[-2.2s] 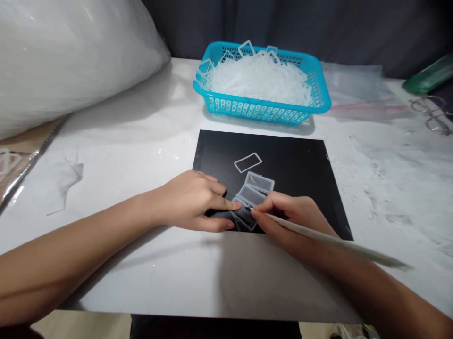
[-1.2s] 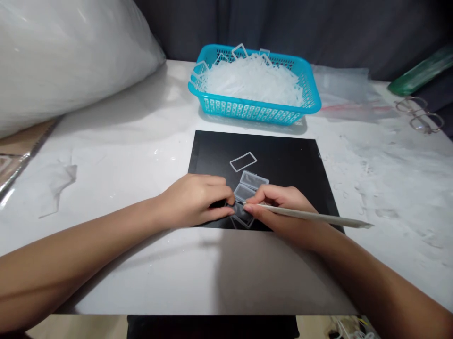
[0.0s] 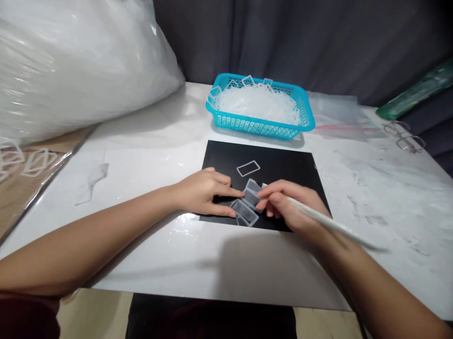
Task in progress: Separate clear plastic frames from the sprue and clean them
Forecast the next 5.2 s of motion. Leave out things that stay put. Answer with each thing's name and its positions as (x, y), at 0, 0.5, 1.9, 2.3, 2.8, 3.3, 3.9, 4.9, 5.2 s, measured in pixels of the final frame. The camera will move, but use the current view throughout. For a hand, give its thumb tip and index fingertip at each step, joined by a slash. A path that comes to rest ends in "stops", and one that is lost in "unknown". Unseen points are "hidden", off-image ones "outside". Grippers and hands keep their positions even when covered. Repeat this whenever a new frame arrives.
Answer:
white craft knife: (327, 221) (268, 246) (311, 236) (310, 244) (326, 263) (333, 265) (317, 252) (332, 274) (334, 279)
clear plastic sprue with frames: (248, 201) (245, 197) (254, 200) (253, 202) (254, 204) (259, 206) stops
left hand: (236, 214)/(244, 197) (234, 206)/(232, 202) (238, 231)/(249, 220) (236, 230)/(250, 220) (235, 225)/(247, 218) (240, 232)/(250, 219) (242, 251)/(261, 223) (241, 262)/(261, 223) (246, 257)/(257, 223)
right hand: (264, 197)/(259, 201) (242, 206)/(252, 220) (260, 220)/(253, 222) (258, 221)/(261, 222) (271, 226)/(282, 242) (278, 234)/(287, 244) (265, 226)/(268, 231) (279, 237)/(289, 246) (281, 240)/(292, 250)

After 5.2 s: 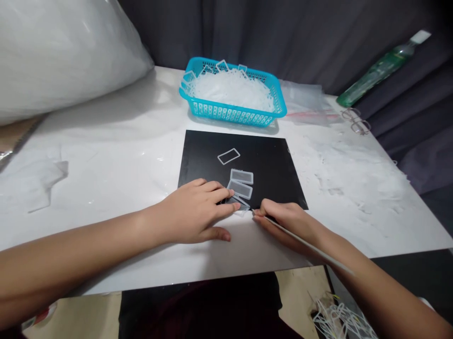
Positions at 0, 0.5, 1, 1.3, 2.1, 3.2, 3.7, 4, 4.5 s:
white craft knife: (303, 242) (305, 226) (267, 216) (271, 215) (281, 211) (253, 206) (268, 244) (261, 232) (253, 232)
clear plastic sprue with frames: (239, 191) (240, 191) (231, 192) (229, 210) (230, 192) (231, 191) (228, 189) stops
left hand: (230, 238)/(239, 207) (233, 206)/(231, 203) (224, 205)/(224, 211) (228, 197)/(225, 202) (230, 183)/(218, 195) (217, 199)/(237, 188) (218, 203)/(235, 183) (219, 207)/(233, 184) (221, 209)/(231, 183)
right hand: (260, 218)/(270, 225) (261, 198)/(259, 202) (240, 198)/(250, 200) (238, 199)/(251, 196) (242, 185)/(255, 189) (236, 188)/(249, 185) (236, 209)/(238, 211) (233, 204)/(233, 208) (230, 202)/(231, 210)

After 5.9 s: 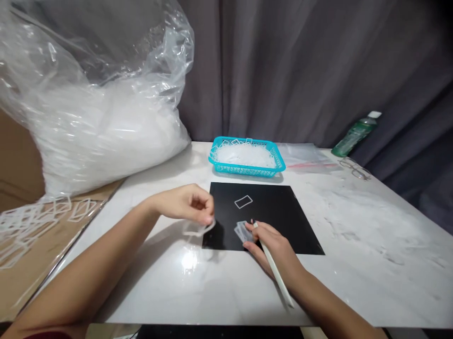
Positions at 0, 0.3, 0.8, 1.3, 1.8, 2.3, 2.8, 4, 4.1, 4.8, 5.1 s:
white craft knife: (272, 264) (298, 265) (337, 253) (291, 232) (299, 233) (288, 230) (292, 244) (289, 240) (317, 221) (293, 226) (283, 228)
clear plastic sprue with frames: (243, 232) (252, 240) (246, 240) (249, 229) (254, 228) (254, 228) (253, 226) (246, 222) (249, 214) (247, 232) (247, 229)
left hand: (216, 227)/(206, 223) (249, 217)/(244, 221) (246, 239)/(243, 239) (236, 223)/(240, 212) (240, 249)/(248, 245) (238, 252)/(249, 246) (240, 252)/(250, 244) (240, 226)/(235, 234) (234, 227)/(231, 233) (243, 244)/(244, 231) (247, 253)/(235, 242)
right hand: (250, 241)/(256, 246) (260, 231)/(274, 239) (309, 219)/(316, 228) (254, 221)/(265, 222) (262, 230)/(259, 230) (258, 240)/(255, 241) (259, 242)/(257, 246) (263, 215)/(260, 217) (294, 200)/(292, 200) (256, 226)/(261, 233) (253, 233)/(254, 237)

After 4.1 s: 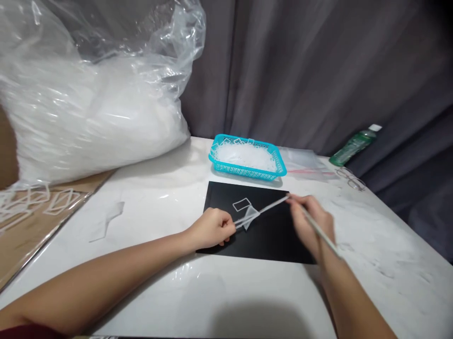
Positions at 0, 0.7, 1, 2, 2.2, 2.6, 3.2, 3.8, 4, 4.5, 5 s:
white craft knife: (319, 230) (295, 234) (284, 235) (273, 313) (276, 297) (321, 226) (299, 248) (300, 243) (296, 245) (273, 253) (355, 228)
clear plastic sprue with frames: (248, 218) (244, 236) (246, 234) (246, 233) (244, 226) (287, 196) (241, 217) (235, 220) (223, 232) hidden hidden
clear rectangular plastic frame: hidden hidden (234, 230) (234, 232) (234, 231) (241, 232) (247, 230) (253, 229) (253, 228) (250, 226) (299, 223)
left hand: (232, 230)/(228, 237) (240, 249)/(241, 235) (245, 260)/(232, 247) (236, 256)/(241, 251) (237, 255)/(242, 250) (238, 255)/(242, 250) (248, 236)/(245, 233) (228, 223)/(228, 232) (219, 238)/(205, 247) (246, 243)/(238, 239) (239, 234)/(231, 236)
right hand: (296, 207)/(293, 206) (256, 232)/(261, 239) (252, 238)/(252, 243) (253, 256)/(246, 259) (259, 245)/(252, 251) (300, 203)/(299, 202) (258, 234)/(263, 237) (259, 222)/(258, 223) (259, 221)/(255, 220) (254, 230)/(260, 236) (308, 214)/(321, 214)

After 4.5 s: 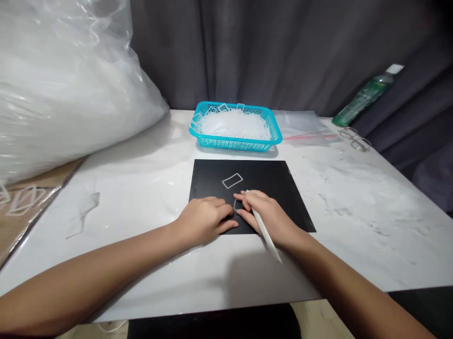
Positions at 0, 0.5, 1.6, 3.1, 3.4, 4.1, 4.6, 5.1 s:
white craft knife: (263, 229) (358, 197) (295, 234) (299, 222) (313, 225) (284, 209) stops
clear plastic sprue with frames: hidden hidden (236, 213) (235, 238) (222, 212) (224, 201) (222, 202) (218, 203)
clear rectangular plastic frame: (239, 204) (291, 196) hidden hidden hidden hidden hidden hidden
left hand: (236, 221)/(228, 218) (228, 213)/(220, 216) (239, 223)/(232, 227) (236, 229)/(238, 230) (232, 225)/(232, 222) (226, 214)/(234, 209) (230, 220)/(229, 212) (227, 216)/(226, 216)
right hand: (243, 208)/(249, 214) (302, 185)/(318, 183) (251, 208)/(261, 212) (256, 222)/(253, 220) (254, 215)/(255, 212) (243, 203)/(247, 208) (243, 204)/(248, 209) (240, 208)/(243, 214)

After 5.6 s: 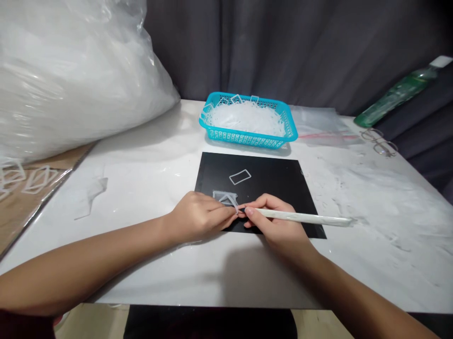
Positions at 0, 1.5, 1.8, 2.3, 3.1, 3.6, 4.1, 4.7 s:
white craft knife: (297, 217) (329, 247) (314, 197) (268, 185) (268, 187) (273, 207) (308, 212) (285, 205)
clear plastic sprue with frames: (225, 199) (250, 243) (259, 235) (262, 231) (256, 230) (255, 213) (252, 218) (251, 218)
clear rectangular plastic frame: hidden (164, 146) (213, 177) (231, 194) (240, 206) (229, 191) (236, 200) (246, 202)
left hand: (234, 215)/(231, 215) (149, 129)/(162, 118) (196, 155)/(223, 152) (219, 186)/(242, 177) (228, 199)/(248, 186) (214, 179)/(239, 170) (231, 209)/(248, 182) (232, 218)/(224, 198)
right hand: (245, 208)/(247, 213) (318, 302)/(319, 292) (263, 210)/(260, 200) (261, 211)/(261, 221) (245, 207)/(247, 214) (260, 208)/(242, 203) (269, 204)/(253, 207) (256, 205)/(260, 216)

